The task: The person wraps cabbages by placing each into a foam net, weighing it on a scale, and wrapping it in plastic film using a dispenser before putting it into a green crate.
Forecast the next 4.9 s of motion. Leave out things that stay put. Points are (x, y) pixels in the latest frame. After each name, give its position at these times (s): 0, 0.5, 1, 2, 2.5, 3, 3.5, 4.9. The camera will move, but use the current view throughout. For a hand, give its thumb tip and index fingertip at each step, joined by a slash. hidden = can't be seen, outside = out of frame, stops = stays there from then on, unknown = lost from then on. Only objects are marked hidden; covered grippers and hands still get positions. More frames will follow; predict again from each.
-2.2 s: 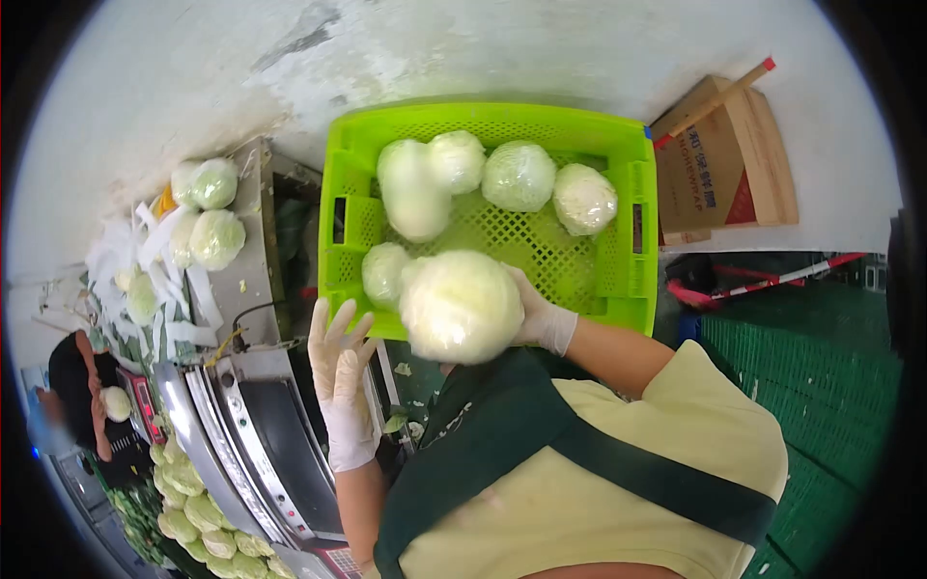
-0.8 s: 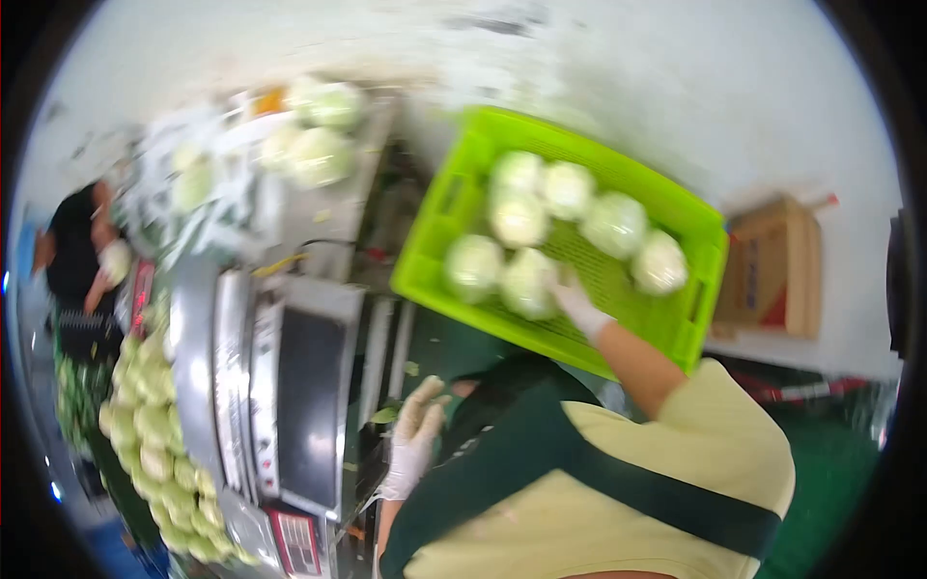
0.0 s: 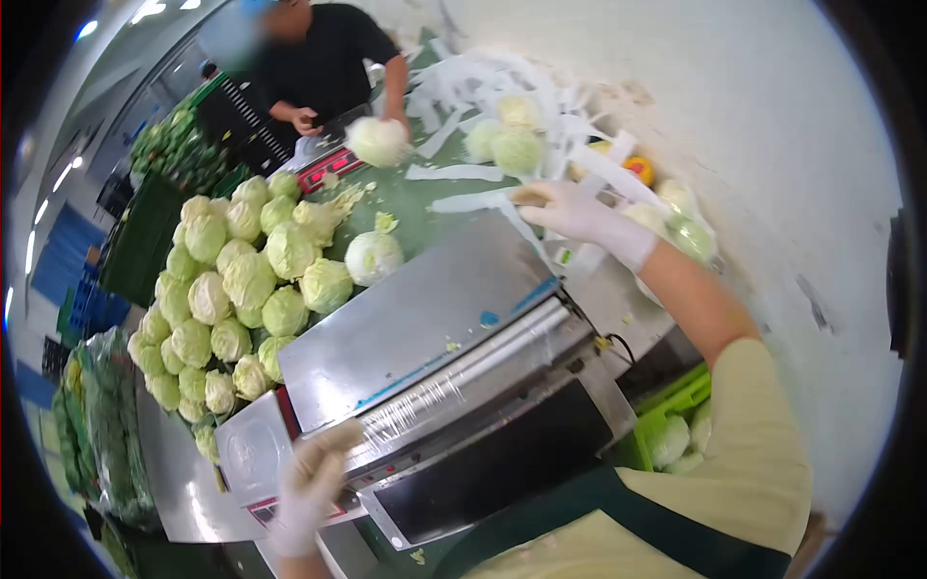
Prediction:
cabbage in foam net: (374, 258) (376, 258) (369, 258) (381, 313) (396, 338) (384, 320) (397, 337) (388, 334)
clear plastic wrapping film: (413, 410) (413, 410) (413, 410) (413, 410) (413, 410) (413, 410) (413, 410) (338, 303)
left hand: (342, 455)/(349, 427) (361, 262)/(357, 236) (316, 257)/(324, 256) (333, 307)/(344, 296) (342, 322)/(343, 312) (337, 314)/(344, 305) (352, 334)/(355, 323) (252, 303)/(262, 287)
right hand: (522, 217)/(514, 198) (373, 238)/(383, 232) (354, 253)/(378, 237) (385, 320)/(396, 267) (391, 334)/(418, 275) (394, 280)/(415, 272) (404, 326)/(418, 288) (402, 206)/(384, 191)

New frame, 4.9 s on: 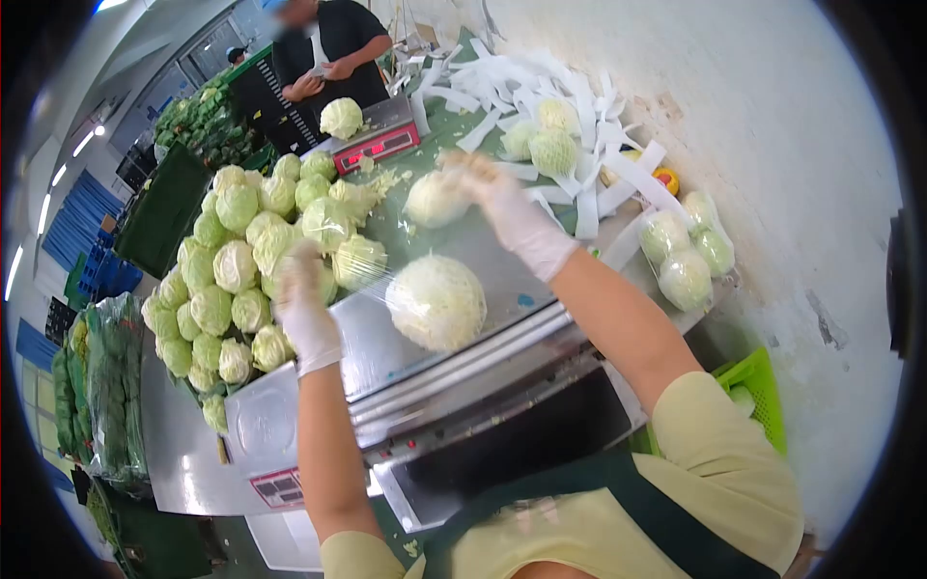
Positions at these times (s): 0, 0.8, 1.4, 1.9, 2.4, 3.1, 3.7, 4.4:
cabbage in foam net: (436, 303) (439, 312) (518, 472) (532, 510) (538, 518) outside (681, 562) (681, 526)
clear plastic wrapping film: (391, 268) (442, 334) (534, 422) (545, 474) (526, 496) hidden hidden hidden
left hand: (301, 260)/(310, 248) (456, 365)/(398, 282) (478, 470)/(489, 473) (453, 532)/(471, 540) (495, 504)/(502, 501) (664, 535)/(672, 522) (719, 523)/(711, 511) (691, 506)/(706, 495)
right hand: (462, 182)/(446, 167) (474, 330)/(459, 267) (559, 472)/(561, 460) (616, 452)/(612, 469) (535, 480)/(525, 487) (583, 541)/(579, 538) (724, 542)/(705, 527) (699, 528)/(702, 522)

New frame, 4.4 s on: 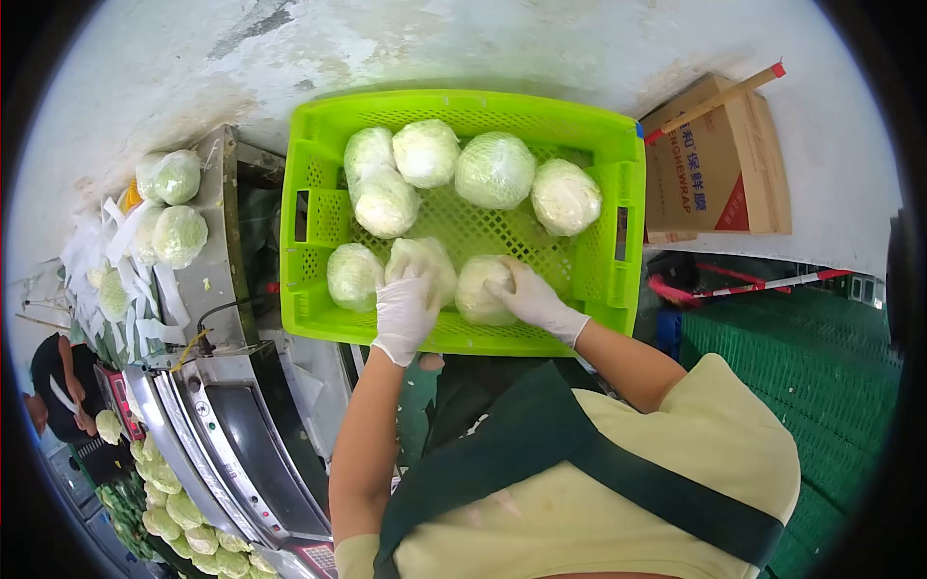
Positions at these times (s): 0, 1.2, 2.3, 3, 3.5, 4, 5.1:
left hand: (431, 299)/(432, 268) (337, 419)/(317, 386) (276, 536)/(265, 517) (160, 508)/(155, 496) unknown
right hand: (490, 284)/(502, 260) (481, 253)/(484, 244) (376, 209)/(387, 198) (113, 372)/(112, 361) unknown

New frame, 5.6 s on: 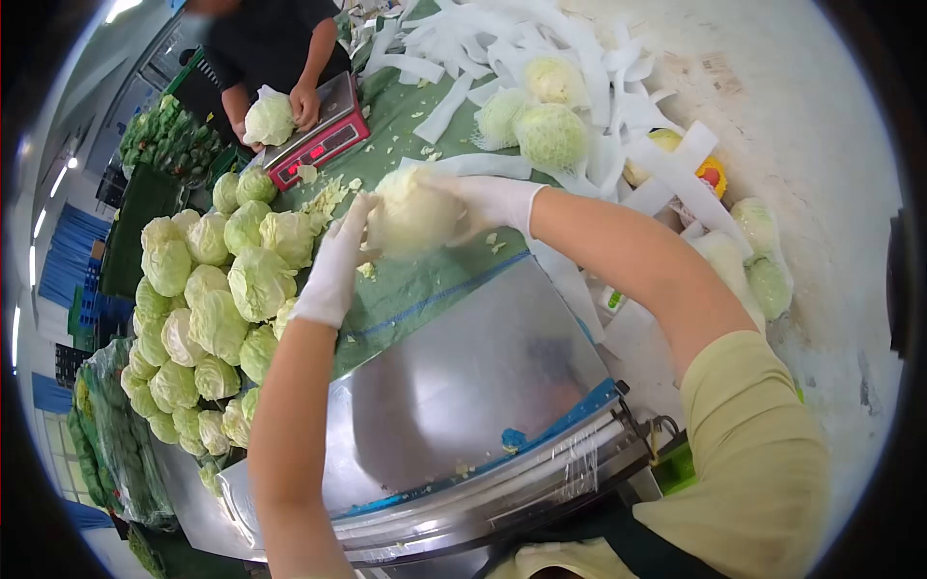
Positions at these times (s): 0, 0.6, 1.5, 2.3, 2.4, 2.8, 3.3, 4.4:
cabbage in foam net: (414, 211) (423, 432) (394, 495) (386, 474) (389, 464) (388, 472) (382, 473) (383, 404)
clear plastic wrapping film: (536, 485) (536, 485) (536, 485) (536, 485) (536, 485) (536, 485) (470, 527) (378, 421)
left hand: (357, 193)/(372, 199) (427, 528)/(410, 542) (395, 539)/(336, 513) (379, 529)/(324, 460) (382, 516)/(325, 454) (407, 578)/(393, 562) (358, 564)/(331, 564) (299, 391)/(329, 378)
right hand: (419, 174)/(418, 197) (436, 338)/(390, 350) (364, 489)/(466, 468) (382, 516)/(432, 479) (387, 493)/(435, 456) (401, 494)/(452, 468) (575, 484)/(612, 466) (372, 347)/(369, 352)

